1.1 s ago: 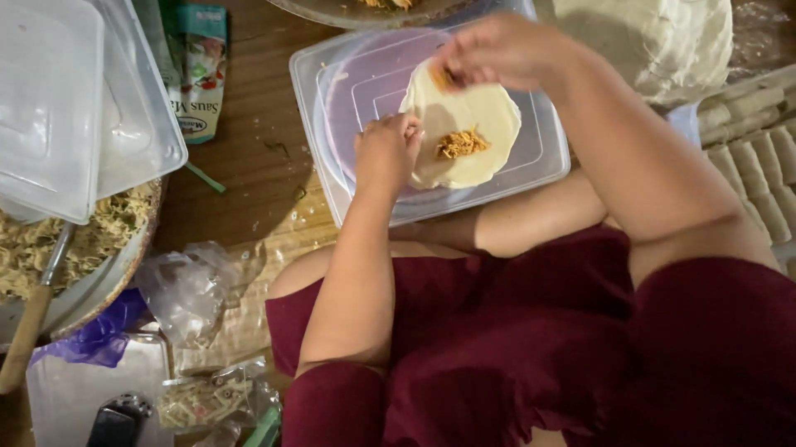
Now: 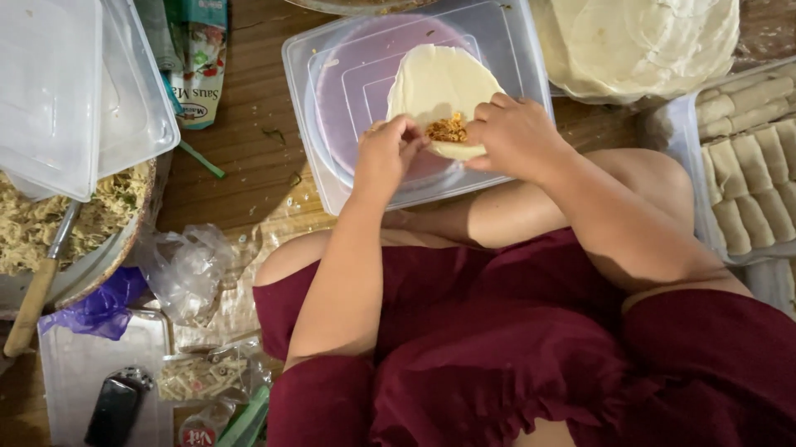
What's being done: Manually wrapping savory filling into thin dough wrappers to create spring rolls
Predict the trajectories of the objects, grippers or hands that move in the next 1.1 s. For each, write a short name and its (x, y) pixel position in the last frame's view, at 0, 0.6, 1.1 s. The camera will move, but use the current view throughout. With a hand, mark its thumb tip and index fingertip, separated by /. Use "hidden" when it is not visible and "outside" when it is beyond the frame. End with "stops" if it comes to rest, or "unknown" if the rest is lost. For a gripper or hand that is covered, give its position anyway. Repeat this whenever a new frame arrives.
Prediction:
left hand: (427, 146)/(419, 140) (427, 137)/(414, 135) (391, 155)/(391, 155)
right hand: (473, 161)/(480, 142) (449, 152)/(444, 131) (450, 157)/(426, 133)

